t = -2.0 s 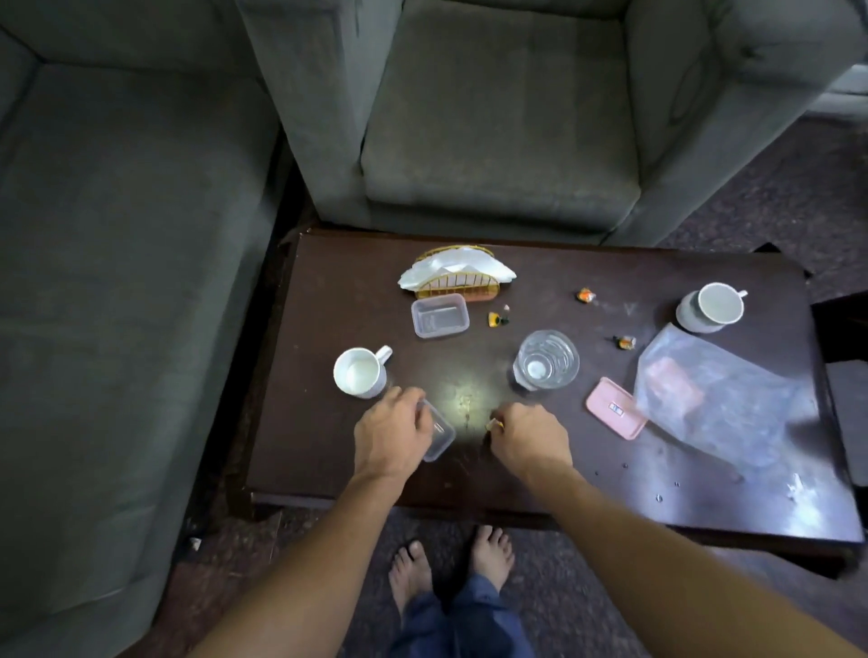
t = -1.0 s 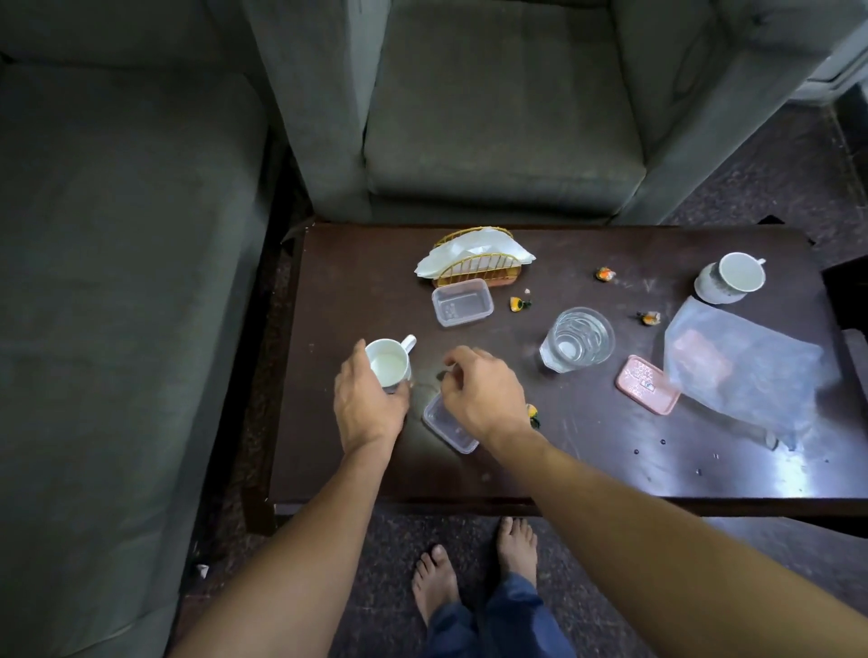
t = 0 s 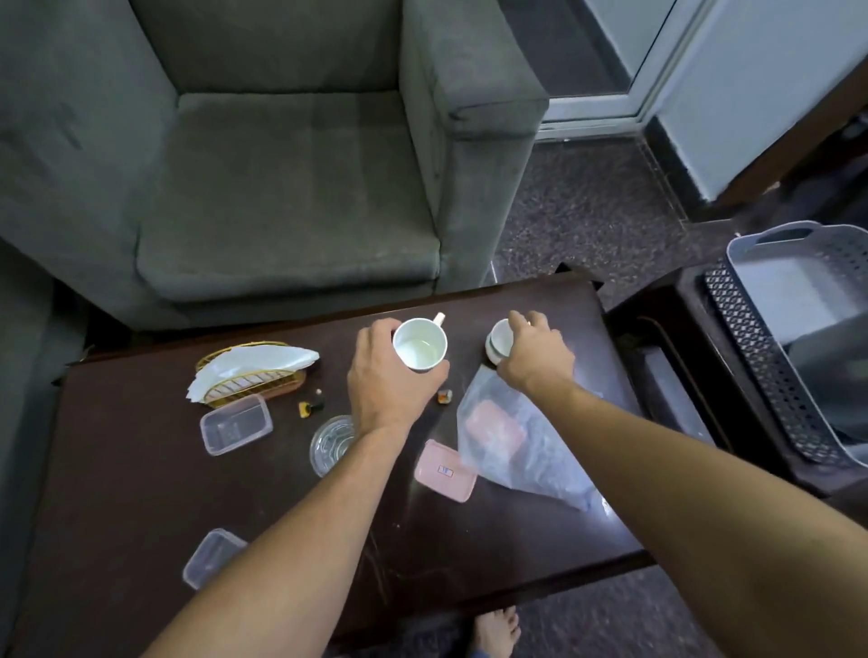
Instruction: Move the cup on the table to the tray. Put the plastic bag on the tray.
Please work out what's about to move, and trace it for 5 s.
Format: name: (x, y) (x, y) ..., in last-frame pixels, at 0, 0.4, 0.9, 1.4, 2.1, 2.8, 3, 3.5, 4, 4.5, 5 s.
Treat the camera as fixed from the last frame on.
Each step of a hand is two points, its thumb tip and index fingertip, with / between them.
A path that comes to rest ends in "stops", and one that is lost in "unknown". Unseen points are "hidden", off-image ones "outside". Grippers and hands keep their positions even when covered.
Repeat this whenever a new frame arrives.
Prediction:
white mug: (419, 345) (431, 352) (459, 306) (588, 232) (806, 215) (854, 257) (859, 258) (842, 264) (830, 269) stops
white mug: (500, 342) (499, 342) (523, 317) (704, 226) outside outside stops
left hand: (448, 364)/(403, 329) (454, 373)/(418, 337) (483, 328)/(448, 290) (613, 257)/(583, 211) (834, 240)/(802, 192) outside/(854, 237) outside/(852, 241) outside/(830, 241) (780, 238)/(757, 211) (493, 360)/(486, 348) (539, 396)/(533, 377)
right hand: (504, 364)/(512, 320) (500, 360)/(505, 318) (510, 324)/(534, 301) (696, 223)/(737, 211) outside outside outside outside (800, 179)/(804, 179) (582, 387)/(591, 384) (576, 437)/(587, 437)

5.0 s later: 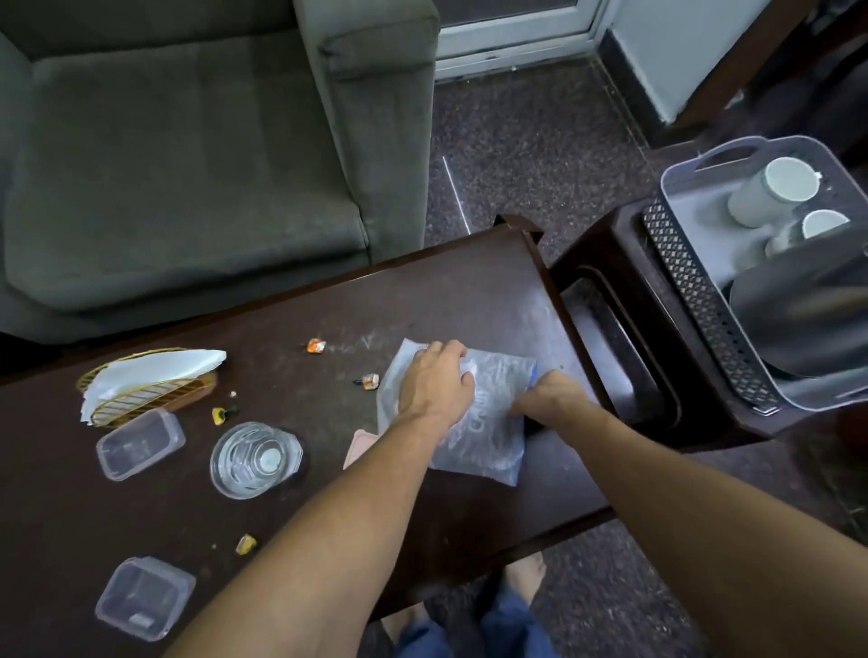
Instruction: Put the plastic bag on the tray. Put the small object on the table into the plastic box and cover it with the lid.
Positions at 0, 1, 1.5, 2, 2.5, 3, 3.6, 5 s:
white mug: (776, 190) (776, 190) (776, 190) (786, 200) (795, 198) (795, 198) (795, 198) hidden
clear zip bag with blue seal: (468, 411) (820, 37) (867, 71) outside outside (809, 103) (781, 117) (684, 190)
left hand: (466, 371)/(462, 350) (723, 19)/(719, 19) (746, 74)/(761, 71) (768, 54)/(779, 38) (782, 24)/(800, 9) (735, 106)/(722, 105) (704, 143)/(701, 140) (275, 299)/(283, 291)
right hand: (510, 409)/(525, 406) outside (821, 171)/(815, 131) (790, 224)/(768, 169) (805, 129)/(800, 122) (803, 158)/(806, 159) (785, 127)/(780, 139) (275, 290)/(278, 291)

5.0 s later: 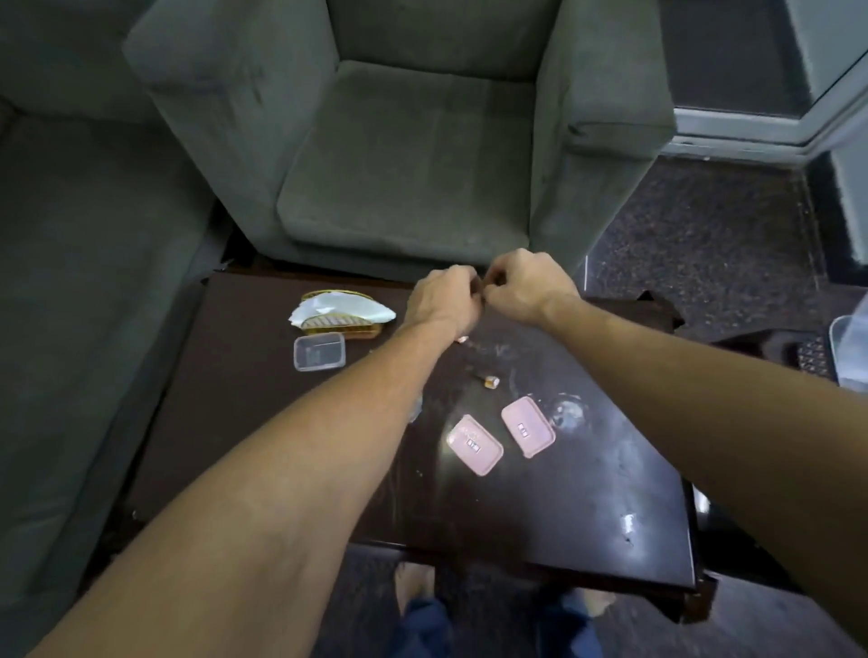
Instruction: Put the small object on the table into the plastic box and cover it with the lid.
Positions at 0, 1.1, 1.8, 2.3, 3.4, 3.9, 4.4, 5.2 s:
pink lid: (475, 444) (475, 444) (475, 444) (475, 444) (475, 444) (475, 444) (464, 436) (341, 463)
small orange toy: (462, 339) hidden (302, 340) hidden (315, 356) stops
small orange and grey toy: (490, 381) (487, 370) (337, 337) (332, 355) stops
small yellow and green toy: (372, 357) (372, 357) (372, 357) (372, 357) (306, 399) (298, 460) stops
small yellow and green toy: hidden hidden (354, 457) (354, 457) (278, 420) (291, 465) stops
left hand: (477, 296)/(480, 292) (454, 337)/(452, 326) (299, 339)/(296, 331) (306, 351)/(308, 351) (272, 431)/(267, 418) (270, 458)/(267, 452) (274, 459)/(269, 454) (247, 449)/(261, 452)
right hand: (486, 292)/(483, 292) (485, 373)/(490, 368) (332, 338)/(331, 334) (368, 341)/(376, 333) (295, 402)/(311, 395) (325, 451)/(333, 448) (463, 451)/(475, 437) (303, 496)/(352, 458)

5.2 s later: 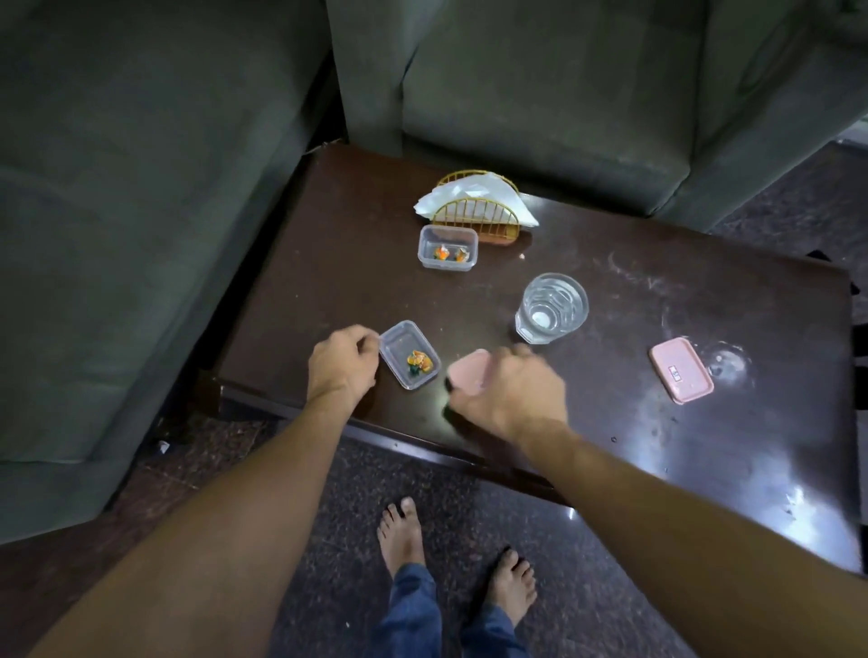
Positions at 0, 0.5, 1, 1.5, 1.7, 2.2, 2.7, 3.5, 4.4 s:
pink lid: (472, 372) (404, 342) (405, 340) (416, 352) (424, 356) stops
pink lid: (681, 369) (681, 369) (681, 369) (681, 369) (681, 369) (677, 357) (648, 259) (443, 245) (443, 252)
left hand: (370, 336)/(382, 343) (376, 329)/(393, 334) (387, 331)/(391, 342) (399, 322)/(387, 331) (423, 299)/(415, 305) (462, 282)/(458, 288) (419, 248)/(420, 255) (422, 238)/(424, 224) (426, 241)/(430, 243)
right hand: (445, 394)/(490, 366) (377, 351)/(423, 340) (400, 357)/(422, 337) (443, 360)/(470, 359) (609, 385)/(619, 396) (678, 362)/(704, 361) (628, 278)/(654, 272) (438, 257)/(449, 230) (447, 276)/(453, 231)

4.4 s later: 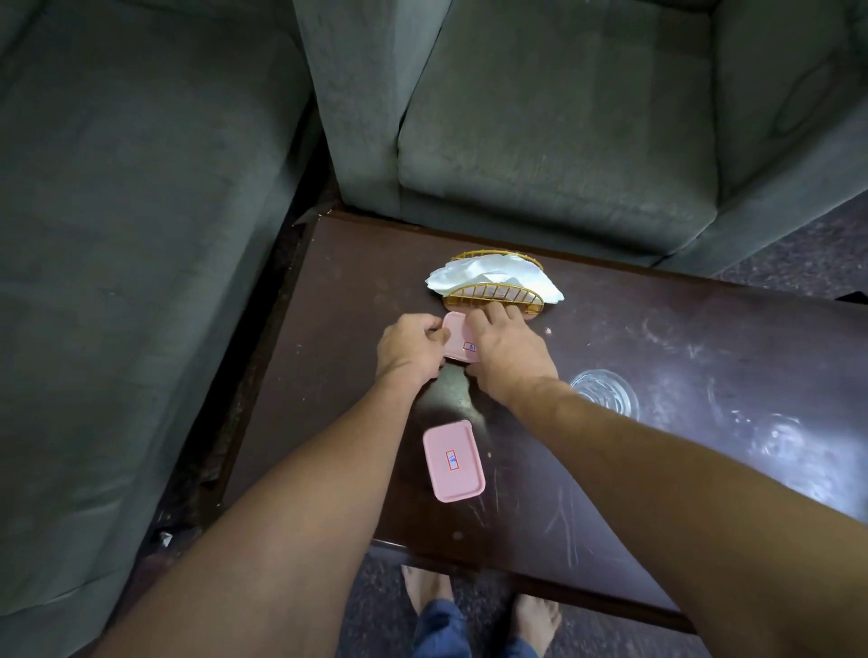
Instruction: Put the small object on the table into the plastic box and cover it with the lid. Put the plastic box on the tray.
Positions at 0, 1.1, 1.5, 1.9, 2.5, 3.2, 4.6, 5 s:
small clear plastic box: (453, 465) (449, 465) (447, 465) (505, 352) outside outside hidden hidden
small clear plastic box: (461, 342) (449, 456) (448, 457) (516, 344) outside outside hidden hidden
pink lid: (462, 336) (448, 447) (447, 448) (515, 333) outside outside hidden hidden
left hand: (444, 328)/(447, 327) (426, 444)/(446, 447) (424, 438)/(446, 454) (486, 316)/(488, 313) outside outside outside (610, 298)/(595, 251)
right hand: (471, 367)/(474, 316) (423, 475)/(470, 444) (462, 446)/(460, 434) (526, 337)/(506, 333) outside outside outside (676, 413)/(671, 338)

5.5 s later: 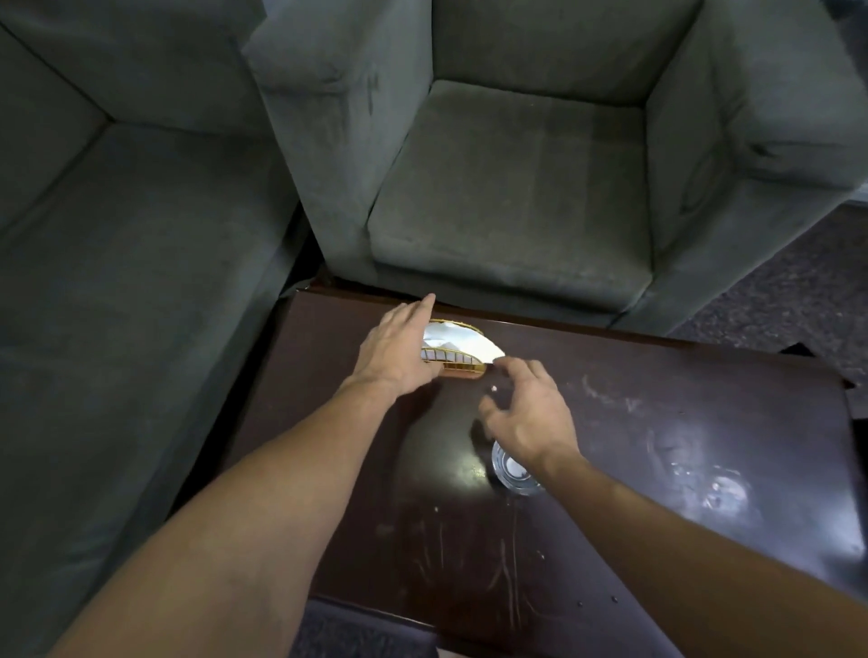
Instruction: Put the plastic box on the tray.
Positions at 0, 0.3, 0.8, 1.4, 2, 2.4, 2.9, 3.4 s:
yellow wire napkin holder with napkins: (452, 349) (451, 351) (432, 375) stops
clear drinking glass: (517, 468) (517, 468) (517, 468) (517, 468) (517, 468) (523, 460) (547, 401) (549, 396)
left hand: (440, 368)/(425, 291) (446, 359)/(428, 325) (429, 337)/(411, 368) (423, 342)/(420, 342) (521, 523)/(478, 434) (519, 499)/(499, 434) (544, 435)/(525, 379) (540, 427)/(513, 366)
right hand: (486, 397)/(494, 360) (482, 368)/(485, 340) (458, 371)/(465, 357) (462, 385)/(454, 371) (558, 517)/(570, 439) (518, 500)/(531, 441) (540, 438)/(553, 385) (544, 431)/(570, 371)

